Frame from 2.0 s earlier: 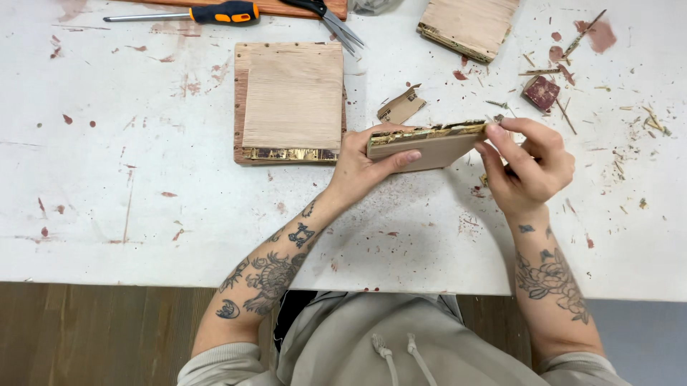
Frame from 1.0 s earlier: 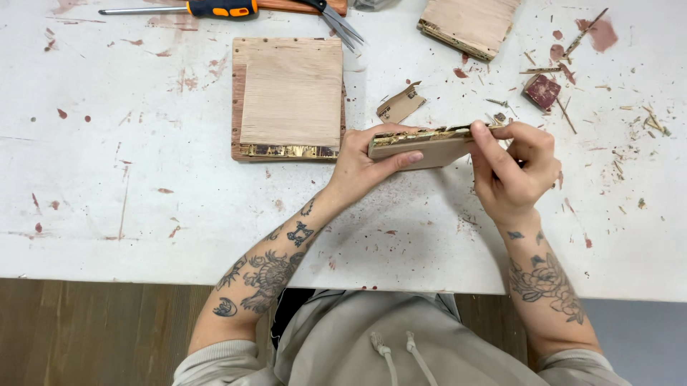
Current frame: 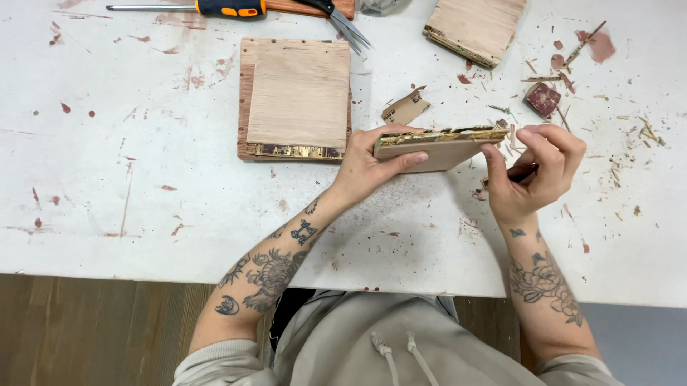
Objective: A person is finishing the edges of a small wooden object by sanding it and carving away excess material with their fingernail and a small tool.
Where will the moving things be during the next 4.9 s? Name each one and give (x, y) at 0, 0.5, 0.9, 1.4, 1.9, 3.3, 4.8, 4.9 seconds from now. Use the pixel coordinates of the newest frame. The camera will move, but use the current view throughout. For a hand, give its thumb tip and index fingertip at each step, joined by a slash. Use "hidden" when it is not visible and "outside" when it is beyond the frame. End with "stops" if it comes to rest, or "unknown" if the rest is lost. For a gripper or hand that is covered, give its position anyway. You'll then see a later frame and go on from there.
small wooden panel with gold edge: (438, 148) (439, 155) (442, 157) (445, 153) (449, 161) (453, 154) (462, 163) (462, 166)
flat dark red sandpaper piece: (520, 173) (510, 175) (517, 171) (527, 170) (525, 178) (529, 179) (561, 133) (548, 137)
left hand: (421, 159)/(420, 135) (421, 162)/(420, 139) (424, 165)/(421, 143) (426, 165)/(427, 142) (440, 172)/(444, 147) (435, 167)/(434, 142) (448, 166)/(440, 139) (447, 165)/(437, 141)
right hand: (489, 143)/(518, 137) (488, 150)/(497, 131) (486, 153)/(498, 144) (486, 142)/(509, 153) (508, 145)/(500, 137) (568, 150)/(535, 156) (571, 148)/(566, 119) (576, 161)/(562, 138)

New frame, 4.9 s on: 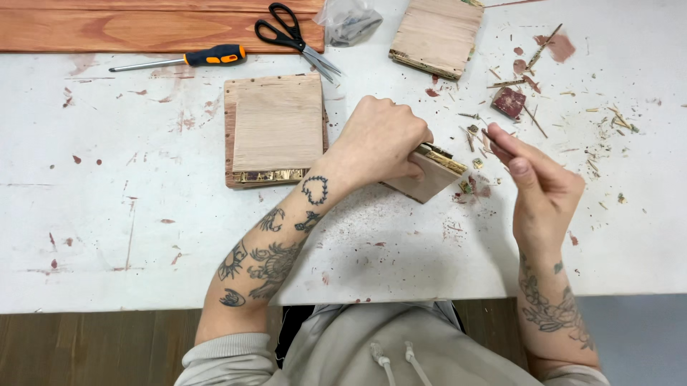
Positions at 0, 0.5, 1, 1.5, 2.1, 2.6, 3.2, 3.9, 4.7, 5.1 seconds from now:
small wooden panel with gold edge: (429, 173) (431, 176) (433, 174) (432, 175) (434, 177) (435, 174) (433, 173) (470, 166) (485, 170) (480, 170)
flat dark red sandpaper piece: (491, 137) hidden hidden hidden hidden hidden hidden (550, 174) (519, 111) (514, 118)
left hand: (415, 173)/(403, 152) (418, 169)/(411, 160) (416, 164)/(410, 158) (416, 164)/(412, 158) (415, 165)/(412, 157) (417, 165)/(412, 156) (420, 178)/(419, 148) (472, 164)/(445, 146) (473, 189)/(467, 155) (473, 188)/(466, 155)
right hand: (517, 156)/(504, 136) (457, 182)/(448, 168) (468, 175)/(455, 157) (468, 183)/(452, 161) (465, 183)/(450, 156) (502, 164)/(489, 139) (464, 178)/(452, 156) (544, 206)/(567, 162) (519, 162)/(525, 117) (513, 164)/(519, 111)

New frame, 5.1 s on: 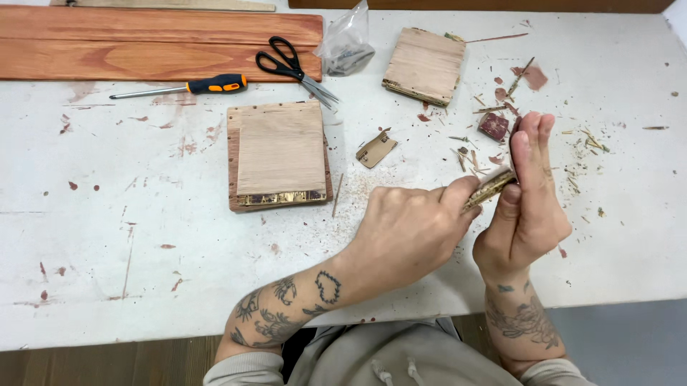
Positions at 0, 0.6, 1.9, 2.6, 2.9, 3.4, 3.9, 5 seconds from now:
small wooden panel with gold edge: (483, 191) (480, 198) (480, 197) (477, 196) (482, 204) (484, 207) (480, 218) (437, 182)
flat dark red sandpaper piece: (514, 145) (512, 162) (533, 141) (509, 162) (543, 132) (562, 154) (547, 164) (452, 159)
left hand: (477, 208)/(469, 178) (472, 218)/(460, 196) (469, 218)/(454, 193) (463, 218)/(452, 200) (465, 227)/(450, 203) (468, 227)/(454, 202) (468, 234)/(458, 204) (402, 194)/(412, 188)
right hand: (516, 186)/(518, 139) (518, 210)/(517, 167) (523, 194)/(528, 149) (511, 208)/(502, 173) (529, 190)/(531, 150) (552, 190)/(554, 151) (546, 185)/(543, 148) (464, 174)/(452, 147)

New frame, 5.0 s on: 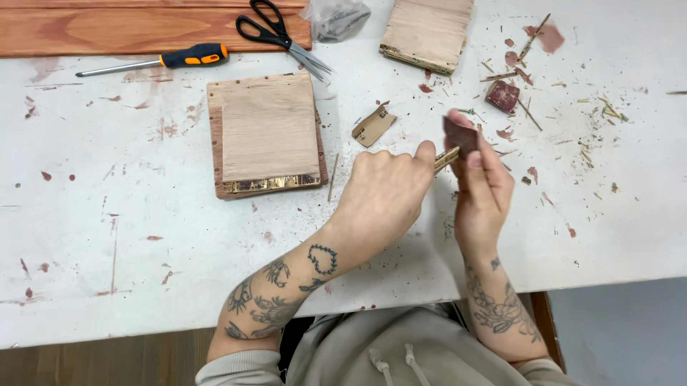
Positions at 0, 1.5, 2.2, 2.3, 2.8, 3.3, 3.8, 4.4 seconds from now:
small wooden panel with gold edge: (442, 162) (450, 159) (455, 166) (456, 169) (456, 168) (454, 169) (455, 186) (453, 190)
flat dark red sandpaper piece: (460, 136) (431, 117) (456, 145) (451, 149) (465, 155) (480, 162) hidden hidden
left hand: (403, 176)/(414, 169) (418, 189)/(423, 184) (429, 189)/(427, 188) (429, 188)/(427, 188) (416, 194)/(425, 183) (413, 197)/(420, 185) (407, 180)/(420, 178) (411, 184)/(424, 185)
right hand: (473, 154)/(460, 122) (500, 147)/(462, 89) (477, 160)/(468, 124) (480, 156)/(450, 131) (460, 174)/(440, 165) (514, 162)/(468, 148) (521, 184)/(506, 151) (483, 201)/(453, 170)

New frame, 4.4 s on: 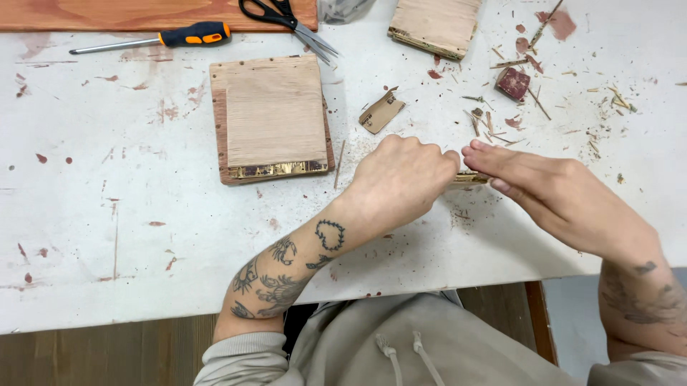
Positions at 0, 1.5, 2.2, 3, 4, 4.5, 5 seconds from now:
flat dark red sandpaper piece: hidden (545, 172) (539, 170) (520, 174) (496, 183) (492, 182) (488, 180)
left hand: (423, 173)/(436, 174) (444, 185)/(429, 169) (443, 181)/(428, 168) (443, 185)/(430, 166) (443, 171)/(433, 169) (446, 173)/(432, 167) (431, 170)/(432, 171)
right hand: (500, 190)/(469, 158) (556, 198)/(547, 163) (530, 189)/(548, 183) (507, 187)/(526, 188) (498, 176)/(483, 154) (496, 180)/(482, 159) (493, 162)/(480, 164)

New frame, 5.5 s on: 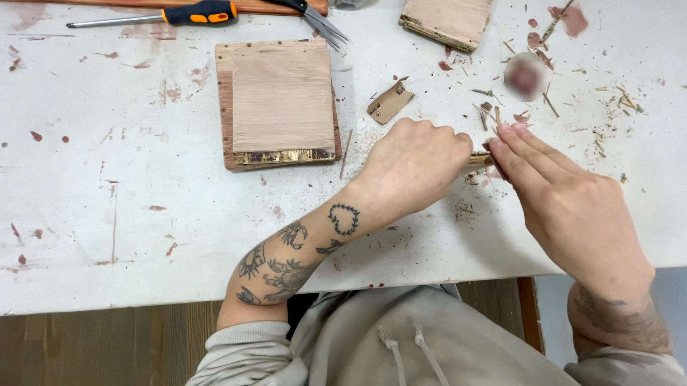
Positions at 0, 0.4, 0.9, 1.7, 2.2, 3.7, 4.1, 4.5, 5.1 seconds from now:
flat dark red sandpaper piece: (495, 161) hidden hidden (483, 146) (485, 150) (476, 145) (493, 159) stops
left hand: (445, 159)/(447, 163) (442, 160)/(449, 161) (441, 160)/(451, 160) (443, 158)/(448, 160) (446, 162)/(446, 162) (450, 164)/(442, 160) (453, 165)/(445, 150) (460, 164)/(447, 155) (460, 157)/(442, 161)
right hand: (525, 169)/(491, 143) (521, 174)/(490, 141) (514, 183)/(483, 146) (528, 181)/(490, 137) (535, 186)/(492, 137) (494, 169)/(479, 134) (485, 162)/(475, 146) (485, 159)/(473, 146) (472, 166)/(464, 151)

